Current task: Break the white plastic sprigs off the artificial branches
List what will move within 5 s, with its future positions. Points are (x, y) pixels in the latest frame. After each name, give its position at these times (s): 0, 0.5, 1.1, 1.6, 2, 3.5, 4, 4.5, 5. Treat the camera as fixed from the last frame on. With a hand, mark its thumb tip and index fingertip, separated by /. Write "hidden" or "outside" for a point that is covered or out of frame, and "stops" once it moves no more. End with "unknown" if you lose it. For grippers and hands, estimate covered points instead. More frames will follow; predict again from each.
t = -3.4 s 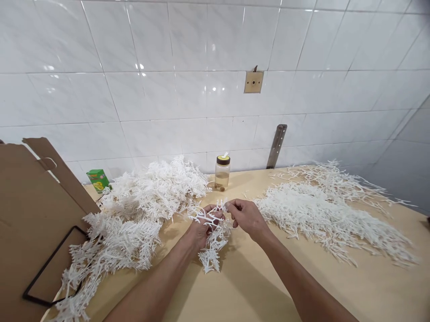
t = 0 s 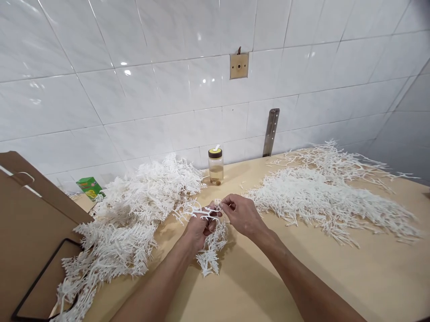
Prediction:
white plastic branch with sprigs: (212, 233) (209, 233) (206, 228) (207, 229) (207, 229) (211, 221) (212, 225) stops
left hand: (218, 210)/(217, 213) (221, 207)/(210, 215) (219, 208)/(210, 209) (214, 202)/(214, 205) (216, 206)/(210, 212) (214, 210)/(217, 211) (224, 211)/(218, 213) (219, 207)/(218, 209) (223, 208)/(218, 216)
right hand: (224, 205)/(223, 210) (225, 209)/(225, 214) (233, 204)/(234, 208) (231, 198)/(230, 197) (220, 207)/(221, 214) (226, 203)/(231, 206) (224, 211)/(231, 215) (227, 213)/(227, 211) (228, 214)/(232, 217)

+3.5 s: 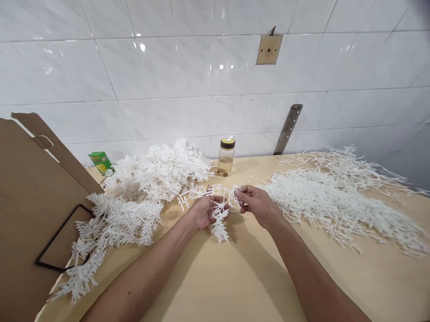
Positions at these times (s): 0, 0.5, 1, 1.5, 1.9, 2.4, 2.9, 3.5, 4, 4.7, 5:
left hand: (221, 198)/(223, 199) (232, 200)/(225, 201) (228, 195)/(225, 197) (231, 196)/(224, 203) (227, 196)/(218, 203) (231, 198)/(225, 203) (231, 194)/(222, 204) (228, 193)/(223, 202) (230, 196)/(224, 203) (223, 191)/(216, 198) (224, 192)/(217, 201)
right hand: (235, 192)/(239, 196) (232, 199)/(238, 204) (236, 201)/(234, 200) (236, 202)/(239, 206) (238, 203)/(240, 205) (239, 200)/(241, 199) (238, 195)/(237, 196) (237, 194)/(236, 198) (239, 194)/(239, 201) (249, 191)/(251, 194) (246, 190)/(244, 191)

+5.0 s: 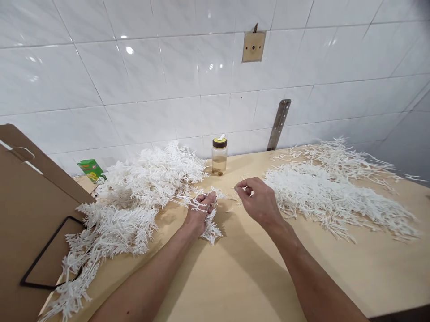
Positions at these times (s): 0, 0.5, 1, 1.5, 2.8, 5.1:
right hand: (239, 189)/(238, 190) (224, 193)/(224, 195) (228, 194)/(226, 198) (247, 186)/(245, 187) (270, 184)/(267, 181) (243, 193)/(241, 195)

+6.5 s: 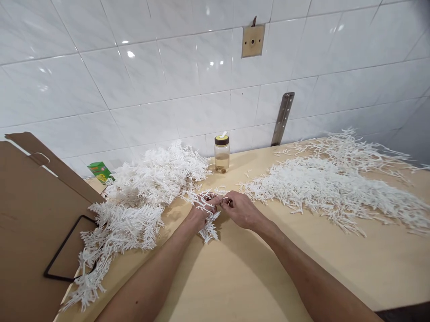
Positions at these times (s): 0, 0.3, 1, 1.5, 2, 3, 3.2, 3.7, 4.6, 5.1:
left hand: (226, 197)/(218, 203) (221, 194)/(212, 201) (219, 189)/(213, 196) (221, 192)/(215, 198) (221, 194)/(216, 196) (226, 198)/(220, 202) (230, 201)/(222, 203) (228, 198)/(220, 202) (232, 205)/(224, 207) (231, 207)/(224, 209)
right hand: (224, 202)/(228, 209) (225, 204)/(227, 210) (227, 200)/(228, 198) (222, 203)/(223, 210) (259, 178)/(260, 181) (230, 195)/(232, 200) (229, 194)/(232, 199) (228, 194)/(231, 200) (233, 194)/(235, 200) (244, 192)/(244, 196)

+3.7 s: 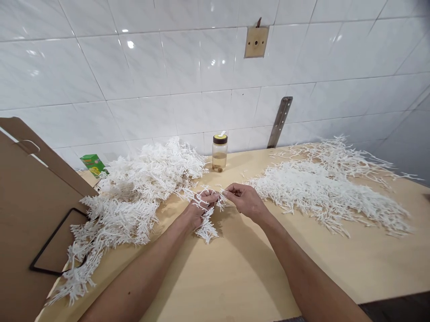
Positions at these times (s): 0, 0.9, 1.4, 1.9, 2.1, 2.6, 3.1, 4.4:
left hand: (223, 196)/(216, 199) (228, 203)/(219, 205) (226, 204)/(219, 207) (222, 198)/(215, 204) (222, 198)/(215, 204) (224, 200)/(216, 207) (226, 203)/(216, 207) (223, 199)/(215, 205)
right hand: (224, 192)/(226, 198) (229, 193)/(230, 198) (239, 191)/(239, 195) (260, 180)/(259, 178) (232, 188)/(231, 192) (224, 197)/(223, 204) (231, 196)/(228, 199) (245, 188)/(243, 188)

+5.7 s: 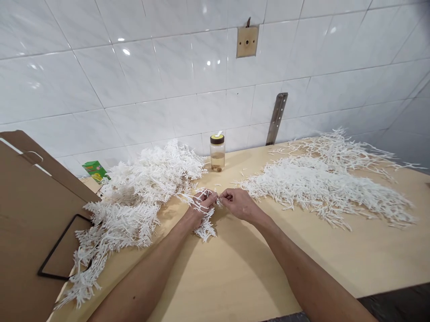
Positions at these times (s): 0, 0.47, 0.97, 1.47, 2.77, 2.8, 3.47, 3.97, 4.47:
left hand: (220, 194)/(214, 200) (218, 199)/(215, 203) (217, 194)/(213, 199) (219, 196)/(215, 198) (215, 192)/(210, 196) (215, 192)/(209, 196) (217, 194)/(211, 197) (204, 183)/(207, 188) (204, 182)/(210, 186)
right hand: (223, 199)/(222, 204) (227, 200)/(226, 202) (240, 184)/(237, 187) (221, 200)/(220, 203) (233, 191)/(235, 194) (234, 190)/(236, 193) (218, 197)/(218, 203) (251, 182)/(249, 179) (221, 190)/(223, 196)

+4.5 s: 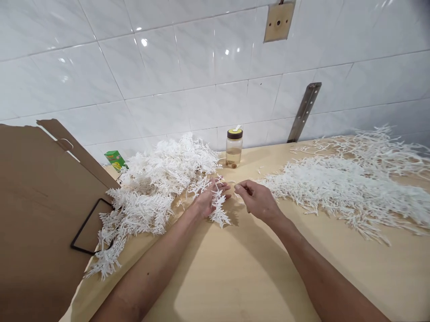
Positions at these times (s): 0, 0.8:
white plastic branch with sprigs: (215, 199) (231, 198)
left hand: (219, 176)/(224, 181) (231, 185)/(233, 190)

